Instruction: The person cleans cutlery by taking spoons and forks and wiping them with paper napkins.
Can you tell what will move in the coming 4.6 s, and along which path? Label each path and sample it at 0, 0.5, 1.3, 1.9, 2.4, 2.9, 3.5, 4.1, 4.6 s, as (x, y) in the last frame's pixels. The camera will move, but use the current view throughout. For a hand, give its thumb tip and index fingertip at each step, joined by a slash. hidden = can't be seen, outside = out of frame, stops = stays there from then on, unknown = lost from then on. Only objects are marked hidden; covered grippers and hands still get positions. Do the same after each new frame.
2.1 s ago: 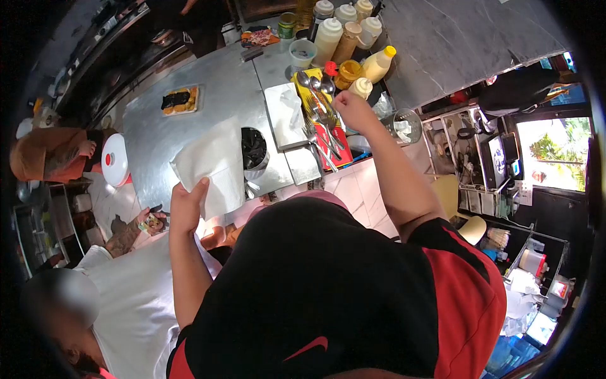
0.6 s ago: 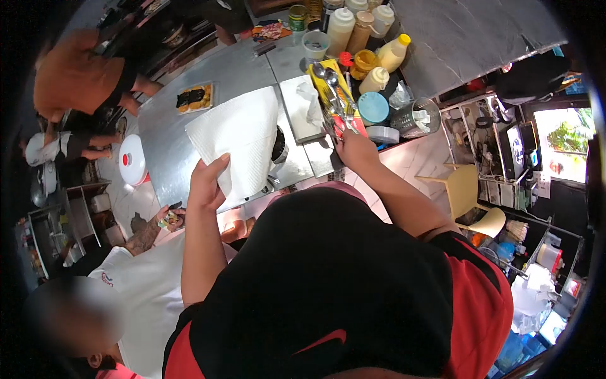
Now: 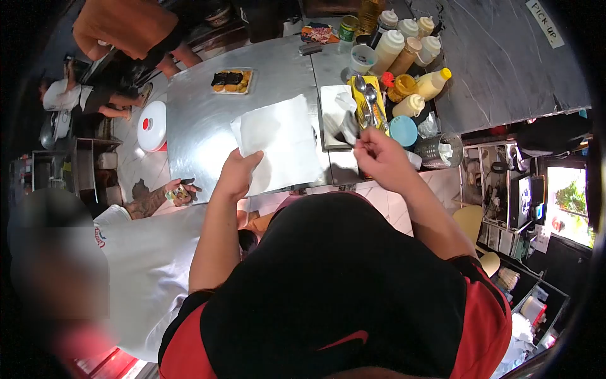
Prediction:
metal spoon and fork pair: (352, 131) (295, 153) (305, 152) (307, 149) (303, 149) (303, 154) (304, 156) (303, 150) (303, 151)
left hand: (263, 154)/(264, 147) (267, 151)/(272, 139) (291, 148)/(288, 151) (288, 149)/(285, 153) (280, 155)/(282, 146) (261, 175)/(283, 148) (244, 169)/(274, 141) (230, 144)/(277, 124) (263, 138)/(296, 135)
right hand: (354, 155)/(358, 151) (311, 162)/(312, 153) (310, 161)/(321, 163) (319, 155)/(324, 153) (313, 161)/(321, 165) (313, 163)/(320, 166) (317, 162)/(319, 129) (317, 158)/(315, 121) (319, 158)/(317, 121)

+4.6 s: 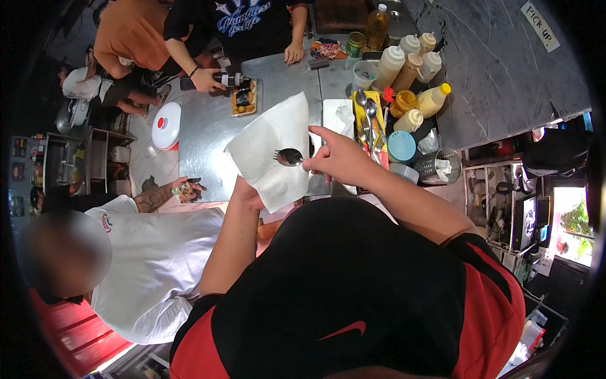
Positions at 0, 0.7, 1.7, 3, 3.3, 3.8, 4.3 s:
white paper napkin: (273, 150) (295, 146) (303, 153) (289, 146) (284, 144) (282, 143) (291, 129)
metal spoon and fork pair: (295, 159) hidden (324, 189) (304, 173) (307, 170) hidden hidden
left hand: (259, 145)/(290, 144) (293, 153)/(298, 145) (301, 171)/(303, 159) (282, 157)/(286, 148) (278, 152)/(282, 144) (278, 150)/(282, 142) (279, 150)/(279, 134)
right hand: (308, 167)/(311, 132) (314, 164)/(314, 125) (317, 140)/(282, 114) (293, 161)/(291, 148) (288, 163)/(287, 149) (291, 159)/(288, 147) (297, 139)/(303, 139)

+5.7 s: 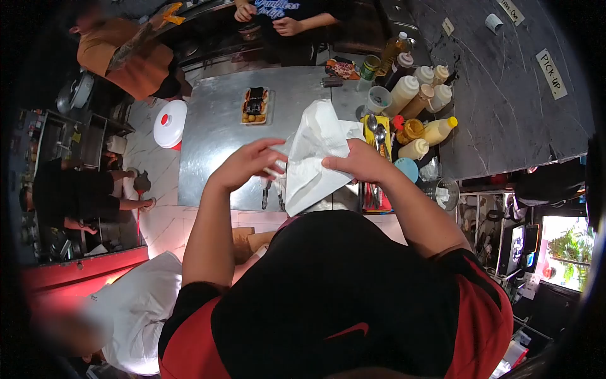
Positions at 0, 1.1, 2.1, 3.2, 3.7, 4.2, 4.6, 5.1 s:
white paper napkin: (315, 156) (309, 185) (308, 186) (301, 188) (303, 194) (298, 185) (298, 177) (296, 171)
left hand: (278, 158)/(285, 146) (290, 174)/(300, 170) (298, 178)/(301, 173) (297, 172)/(306, 162) (291, 181)/(312, 173) (296, 180)/(306, 168) (294, 169)/(302, 165) (291, 165)/(299, 156)
right hand: (326, 164)/(326, 160) (323, 176)/(324, 175) (322, 184)/(321, 173) (318, 177)/(320, 171) (316, 185)/(321, 193) (311, 184)/(317, 185) (316, 178)/(325, 184) (313, 176)/(321, 177)

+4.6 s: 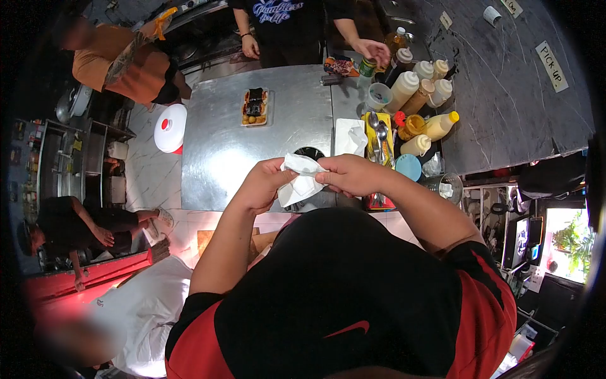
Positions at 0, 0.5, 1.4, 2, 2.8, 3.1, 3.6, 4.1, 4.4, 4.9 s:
white paper napkin: (301, 178) (298, 172) (298, 169) (296, 177) (301, 178) (302, 186) (301, 191) (299, 199) (305, 205) (305, 197)
left hand: (296, 170)/(305, 166) (293, 166)/(301, 157) (289, 164)/(299, 158) (293, 169)/(299, 164) (300, 179)/(304, 172) (301, 188)/(307, 181) (296, 202)/(304, 188) (300, 208)/(304, 195) (300, 218)/(301, 206) (305, 207)/(302, 201)
right hand: (319, 178)/(328, 184) (316, 177)/(324, 177) (320, 174)/(316, 163) (324, 181)/(316, 157) (302, 196)/(318, 198) (302, 204)/(312, 206) (314, 197)/(321, 195) (314, 197)/(319, 192) (316, 215)/(325, 207) (309, 205)/(327, 197)

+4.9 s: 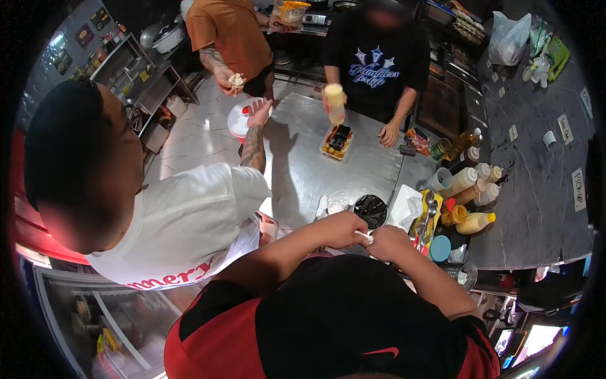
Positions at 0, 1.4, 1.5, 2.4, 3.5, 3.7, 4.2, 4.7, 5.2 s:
left hand: (366, 245)/(362, 238) (347, 244)/(351, 240) (348, 250)/(348, 248) (383, 268)/(379, 264) (344, 258)/(342, 256) (346, 259)/(340, 258) (341, 249)/(341, 249) (342, 240)/(340, 241) (344, 239)/(342, 238)
right hand: (364, 245)/(378, 245) (364, 241)/(368, 240) (366, 246)/(369, 245) (377, 274)/(383, 269) (358, 255)/(365, 257) (356, 257)/(361, 258) (345, 256)/(348, 255) (343, 246)/(347, 245) (344, 243)/(349, 244)

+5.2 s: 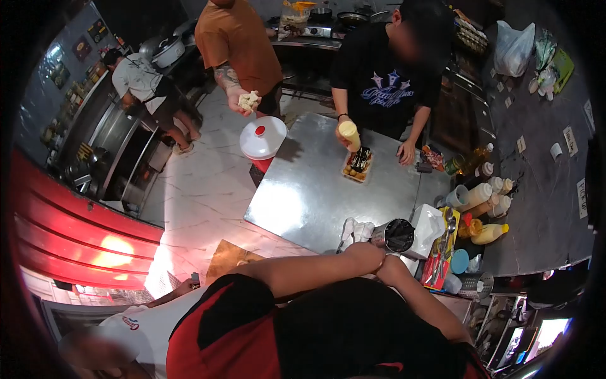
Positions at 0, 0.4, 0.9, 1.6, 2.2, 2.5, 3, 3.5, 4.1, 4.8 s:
white paper napkin: hidden (381, 260) (365, 264) (354, 241) (351, 241) (359, 243) (356, 244) (357, 246) (357, 246) hidden
metal spoon and fork pair: hidden hidden (372, 271) (361, 260) (352, 259) (356, 258) (356, 256) (359, 257) (359, 257) hidden
white paper napkin: (430, 227) (430, 227) (430, 227) (430, 227) (430, 227) (430, 227) (430, 227) (434, 226) (466, 223) (427, 262)
left hand: (375, 262)/(372, 262) (369, 252)/(373, 247) (355, 256)/(362, 251) (360, 237)/(360, 238) (359, 243)/(357, 242) (364, 239)/(359, 232) (361, 239)/(358, 229) (366, 231)/(362, 227) (398, 242)/(393, 239) (422, 262)/(421, 256)
right hand: (373, 266)/(377, 265) (375, 271)/(377, 266) (381, 276)/(380, 282) (366, 271)/(363, 273) (371, 279)/(371, 281) (379, 289)/(379, 290) (406, 279)/(405, 283) (438, 224)/(437, 234) (473, 219)/(465, 217) (442, 262)/(436, 260)

